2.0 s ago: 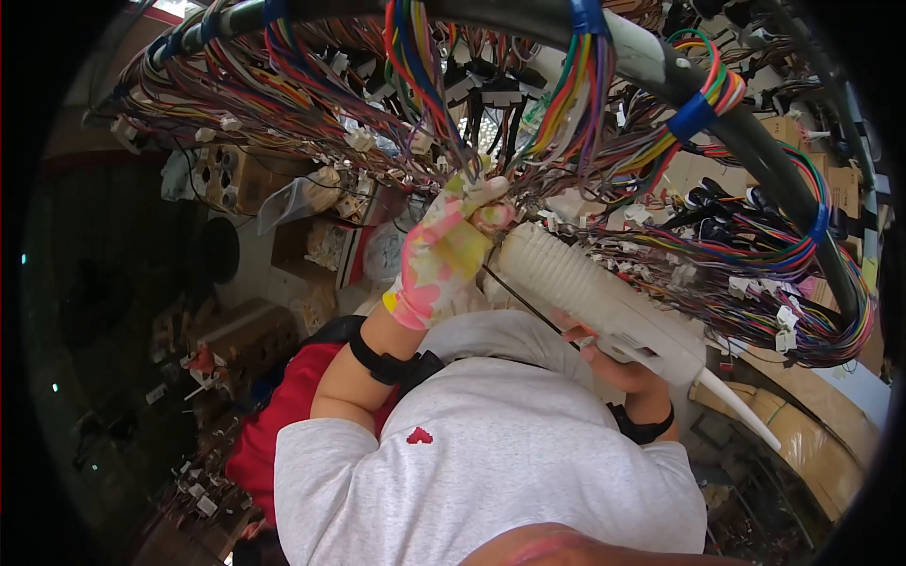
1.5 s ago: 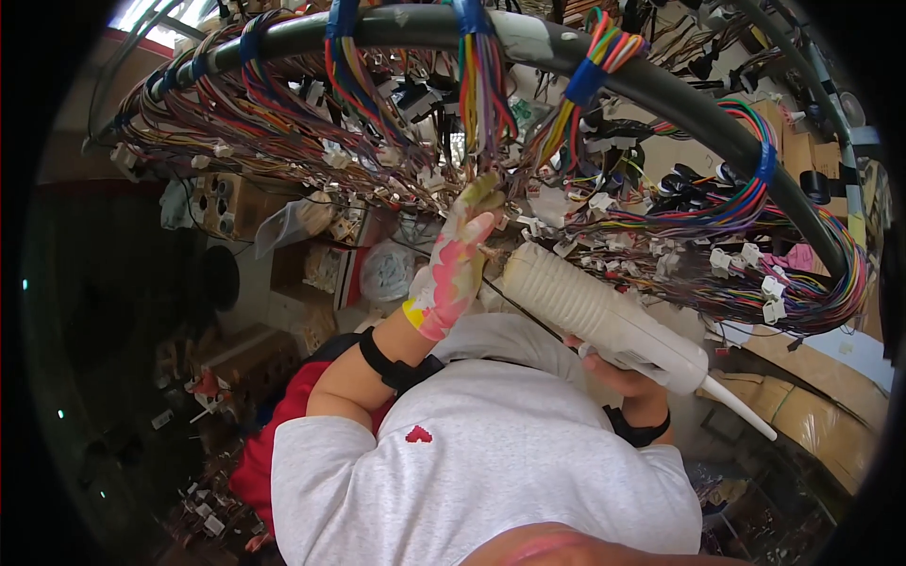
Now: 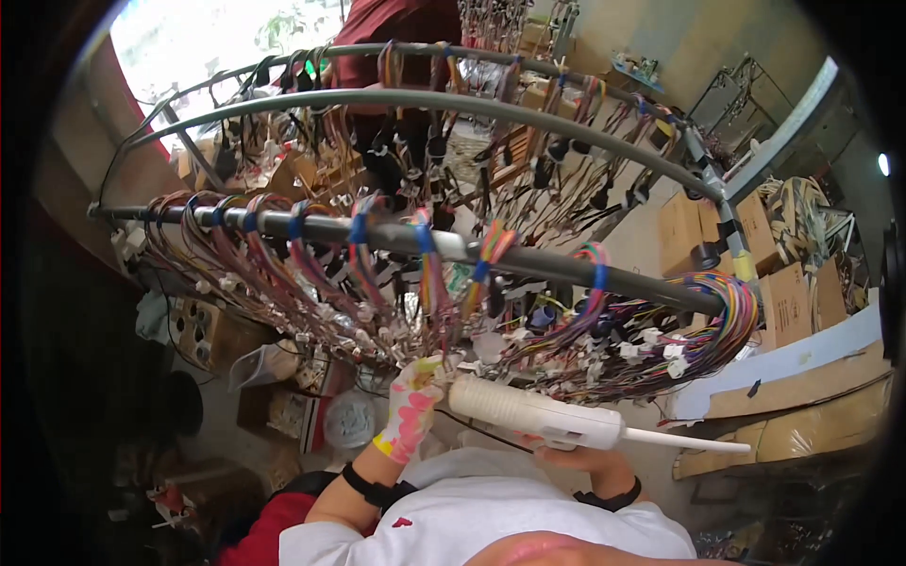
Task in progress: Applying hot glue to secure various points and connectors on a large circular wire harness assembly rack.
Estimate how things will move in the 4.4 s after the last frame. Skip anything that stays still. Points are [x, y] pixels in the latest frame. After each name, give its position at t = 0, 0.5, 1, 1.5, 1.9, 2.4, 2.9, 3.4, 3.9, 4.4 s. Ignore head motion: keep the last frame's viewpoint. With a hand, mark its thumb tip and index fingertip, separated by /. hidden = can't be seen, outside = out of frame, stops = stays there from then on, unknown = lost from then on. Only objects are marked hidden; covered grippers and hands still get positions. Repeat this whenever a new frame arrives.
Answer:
white hot glue gun: [535, 412] [541, 391] [559, 389] [555, 398] [555, 396] [556, 393] stops
multicolored wire harness with blue tape: [433, 283] [398, 288] [414, 267] [430, 298] stops
left hand: [436, 376]/[442, 359] [449, 383]/[439, 364] [461, 378]/[451, 353] [461, 389]/[447, 367] stops
right hand: [541, 458]/[534, 411] [559, 430]/[544, 395] [568, 433]/[563, 406] [562, 434]/[546, 417] [562, 426]/[551, 417] [559, 434]/[544, 424] [563, 430]/[547, 417] [562, 429]/[547, 418] [562, 430]/[552, 417] [563, 428]/[551, 411]

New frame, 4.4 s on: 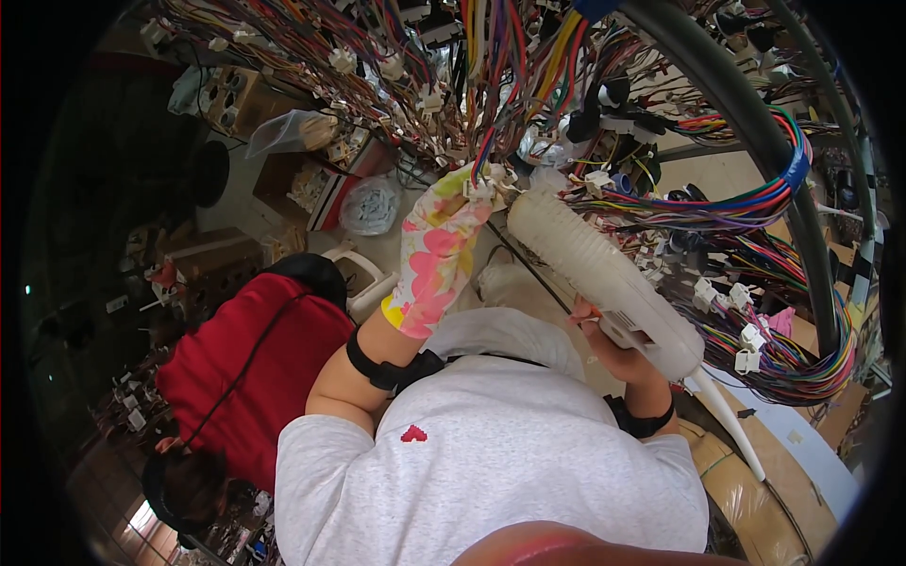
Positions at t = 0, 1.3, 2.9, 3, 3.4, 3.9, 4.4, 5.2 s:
multicolored wire harness with blue tape: [494, 65] [486, 62] [487, 63] [488, 63] [488, 63] [490, 62] [495, 59] [518, 60]
left hand: [476, 212]/[474, 169] [469, 244]/[498, 180] [452, 190]/[495, 173] [453, 187]/[494, 173] [448, 187]/[481, 177] [454, 193]/[496, 174] [447, 204]/[495, 186] [485, 200]/[468, 165]
right hand: [583, 334]/[581, 305] [595, 324]/[569, 288] [591, 323]/[576, 287] [598, 321]/[578, 287] [597, 322]/[575, 286] [579, 329]/[580, 285] [582, 324]/[580, 294] [572, 328]/[566, 297]

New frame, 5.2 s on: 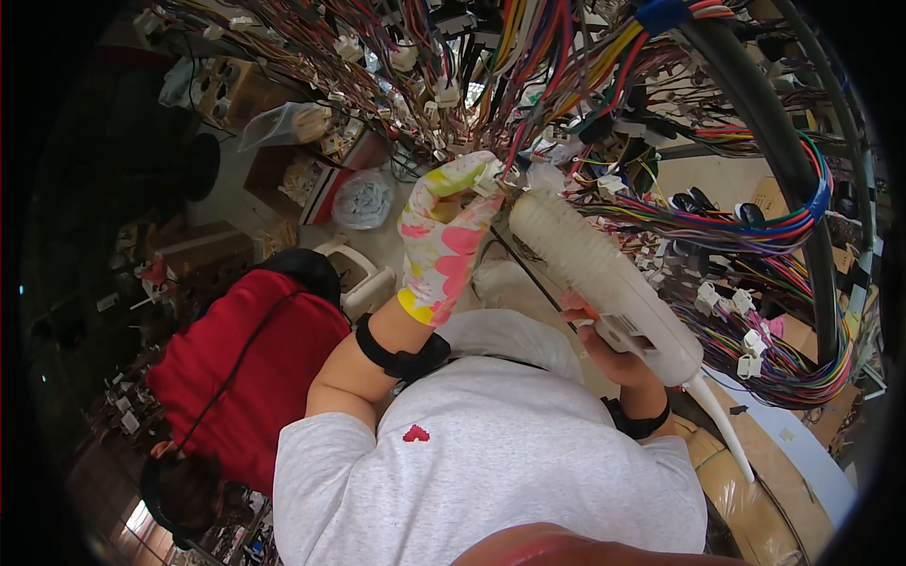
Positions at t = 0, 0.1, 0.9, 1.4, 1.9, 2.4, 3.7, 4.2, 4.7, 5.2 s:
white hot glue gun: [604, 286] [605, 286] [607, 291] [603, 290] [610, 287] [599, 290] [611, 288] [609, 285] [605, 292] [622, 313]
multicolored wire harness with blue tape: [535, 57] [534, 55] [532, 54] [534, 55] [533, 56] [533, 54] [531, 58] [534, 62] [532, 57] [517, 5]
multicolored wire harness with blue tape: [609, 68] [609, 68] [609, 68] [609, 68] [609, 68] [609, 68] [609, 68] [609, 68] [609, 68] [567, 66]
left hand: [496, 200]/[479, 163] [493, 200]/[481, 167] [492, 197]/[478, 167] [491, 199]/[476, 168] [499, 197]/[485, 160] [495, 202]/[483, 161] [489, 197]/[485, 153] [483, 201]/[486, 162] [484, 200]/[488, 149] [480, 163]/[496, 130]
right hand: [579, 331]/[573, 299] [580, 332]/[576, 300] [590, 330]/[587, 292] [585, 329]/[588, 292] [590, 333]/[590, 294] [584, 332]/[583, 290] [594, 326]/[584, 297] [594, 323]/[581, 297] [613, 317]/[592, 293] [596, 360]/[616, 315]

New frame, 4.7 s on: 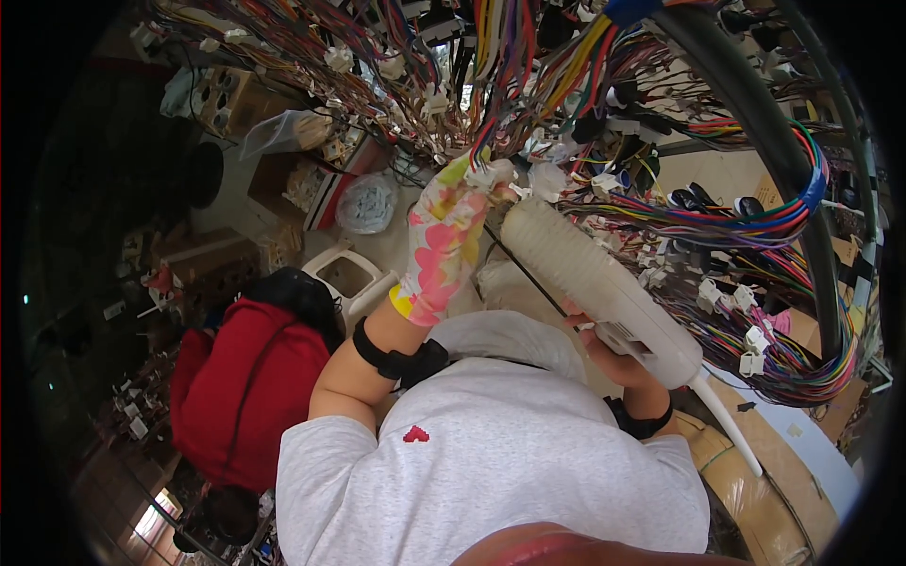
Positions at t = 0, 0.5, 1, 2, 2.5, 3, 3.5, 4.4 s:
white hot glue gun: [602, 291] [619, 312] [635, 318] [651, 325] [649, 329] [656, 330] [641, 328] [611, 318]
multicolored wire harness with blue tape: [504, 59] [490, 9] stops
multicolored wire harness with blue tape: [585, 64] [546, 65] [516, 59] [601, 97] [623, 141] [524, 65] [511, 67] [535, 119]
left hand: [476, 203]/[480, 152] [471, 167]/[487, 133] [540, 160]/[541, 127] [664, 30]/outside [715, 89]/[739, 42] [552, 170]/[552, 150] [538, 217]/[529, 186] [524, 242]/[520, 216]
right hand: [610, 316]/[589, 292] [594, 360]/[613, 314] [620, 362]/[631, 316] [622, 366]/[632, 341] [620, 369]/[633, 341] [620, 366]/[633, 336] [616, 368]/[638, 334] [598, 358]/[603, 318]

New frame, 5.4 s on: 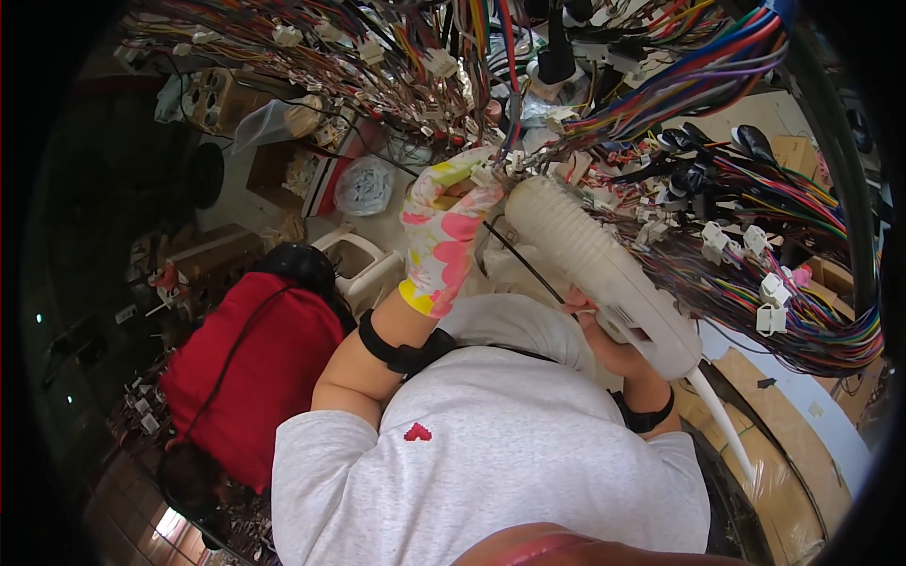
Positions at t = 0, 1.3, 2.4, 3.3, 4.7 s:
multicolored wire harness with blue tape: [488, 54] [488, 52] [472, 57] [476, 59] [469, 61]
left hand: [491, 191]/[484, 158] [484, 197]/[479, 163] [450, 181]/[478, 161] [453, 174]/[474, 150] [442, 176]/[483, 159]

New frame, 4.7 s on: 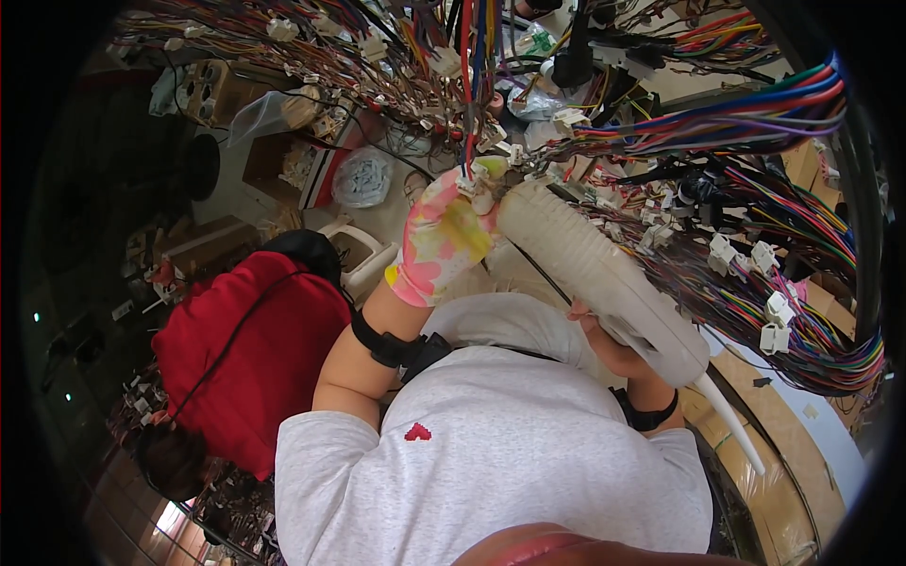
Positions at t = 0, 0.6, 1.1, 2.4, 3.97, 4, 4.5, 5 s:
white hot glue gun: [603, 282] [599, 285] [601, 288] [611, 277] [659, 305] [659, 305] [659, 324] [639, 322]
multicolored wire harness with blue tape: [480, 59] [480, 57] [486, 59] [479, 59] outside stops
multicolored wire harness with blue tape: [736, 117] [736, 117] [736, 117] [736, 117] [682, 85] [685, 88] [684, 95] [682, 98]
left hand: [450, 181]/[492, 162] [455, 176]/[495, 162] [451, 177]/[489, 160] [445, 188]/[497, 171] [531, 142]/[552, 121] [529, 137]/[553, 122] [503, 160]/[541, 148] [556, 226]/[567, 188]
right hand: [588, 318]/[588, 285] [585, 321]/[584, 300] [590, 319]/[589, 283] [597, 314]/[599, 289] [624, 349]/[644, 296] [623, 349]/[645, 296] [619, 362]/[651, 316] [616, 363]/[630, 323]

